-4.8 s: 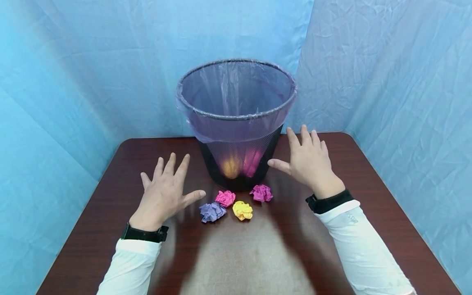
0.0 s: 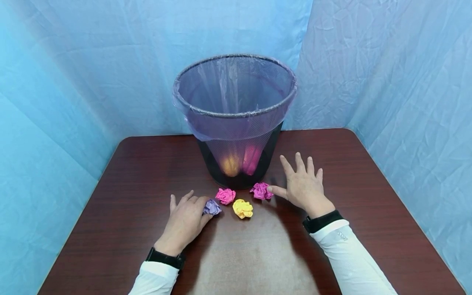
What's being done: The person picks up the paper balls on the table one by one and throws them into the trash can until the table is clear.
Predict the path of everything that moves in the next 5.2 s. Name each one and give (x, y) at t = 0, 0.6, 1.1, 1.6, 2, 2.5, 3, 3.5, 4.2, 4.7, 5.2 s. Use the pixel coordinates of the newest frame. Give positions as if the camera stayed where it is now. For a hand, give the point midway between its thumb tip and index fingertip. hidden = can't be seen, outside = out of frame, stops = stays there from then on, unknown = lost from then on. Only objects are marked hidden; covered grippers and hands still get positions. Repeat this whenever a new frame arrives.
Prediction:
lavender crumpled paper ball: (212, 207) (198, 189) (189, 170) (182, 156) (176, 144) (173, 131) (171, 119) (174, 108) (183, 94) (191, 89) (200, 86)
left hand: (212, 207) (198, 189) (190, 171) (182, 157) (176, 145) (175, 131) (171, 120) (174, 108) (184, 95) (192, 89) (201, 86)

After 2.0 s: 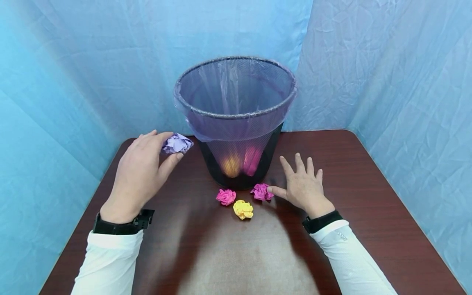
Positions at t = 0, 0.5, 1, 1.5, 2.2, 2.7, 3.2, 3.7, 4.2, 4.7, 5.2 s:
lavender crumpled paper ball: (177, 144) (174, 131) (172, 120) (175, 109) (184, 96) (192, 91) (201, 88) (208, 92) (212, 94) (212, 97) (213, 99)
left hand: (177, 146) (176, 132) (172, 121) (175, 109) (185, 96) (192, 91) (201, 88) (209, 91) (212, 92) stops

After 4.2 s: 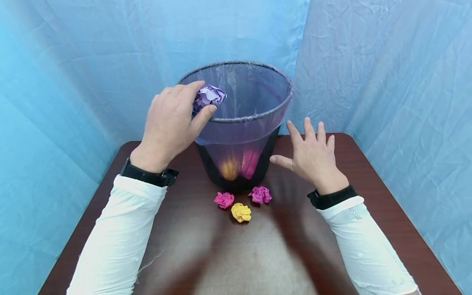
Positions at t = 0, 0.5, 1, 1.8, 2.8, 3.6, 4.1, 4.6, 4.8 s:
lavender crumpled paper ball: (209, 98) (210, 101) (211, 103) hidden (231, 166) stops
left hand: (210, 96) (211, 96) (211, 97) (211, 96) (206, 96) (197, 110) (189, 120) (186, 134) (186, 140)

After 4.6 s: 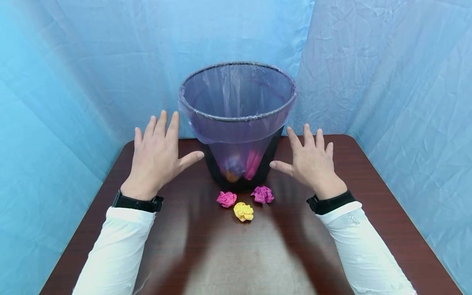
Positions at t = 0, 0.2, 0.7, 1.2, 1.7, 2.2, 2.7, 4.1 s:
left hand: (191, 133) (191, 138) (194, 153) unknown

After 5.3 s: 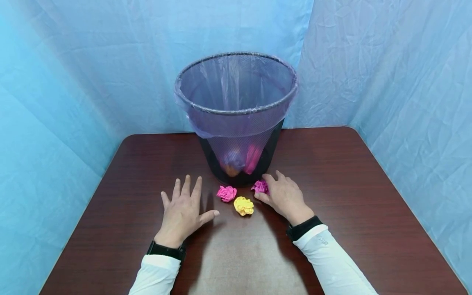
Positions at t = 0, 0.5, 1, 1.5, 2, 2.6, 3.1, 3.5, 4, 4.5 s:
magenta crumpled paper ball: (261, 188) (260, 188) (260, 188) (260, 189) (260, 189) (261, 187) (265, 182) (270, 177) (274, 169) (279, 161)
right hand: (261, 185) (260, 188) (260, 188) (261, 189) (261, 189) (262, 187) (267, 180) (270, 176) (275, 169) (281, 162)

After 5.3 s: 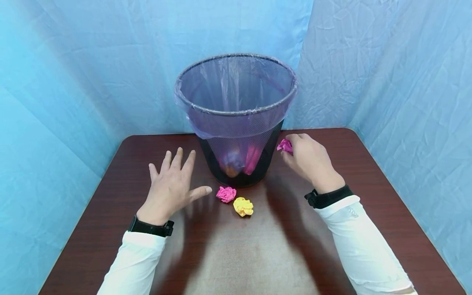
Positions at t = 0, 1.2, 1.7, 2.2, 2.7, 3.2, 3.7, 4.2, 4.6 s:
magenta crumpled paper ball: (285, 147) (299, 121) (304, 108) (307, 98) (312, 85) (311, 77) (296, 75) (289, 78) (289, 78)
right hand: (288, 148) (299, 122) (303, 111) (306, 99) (311, 86) (309, 76) (294, 74) (287, 77) (286, 77)

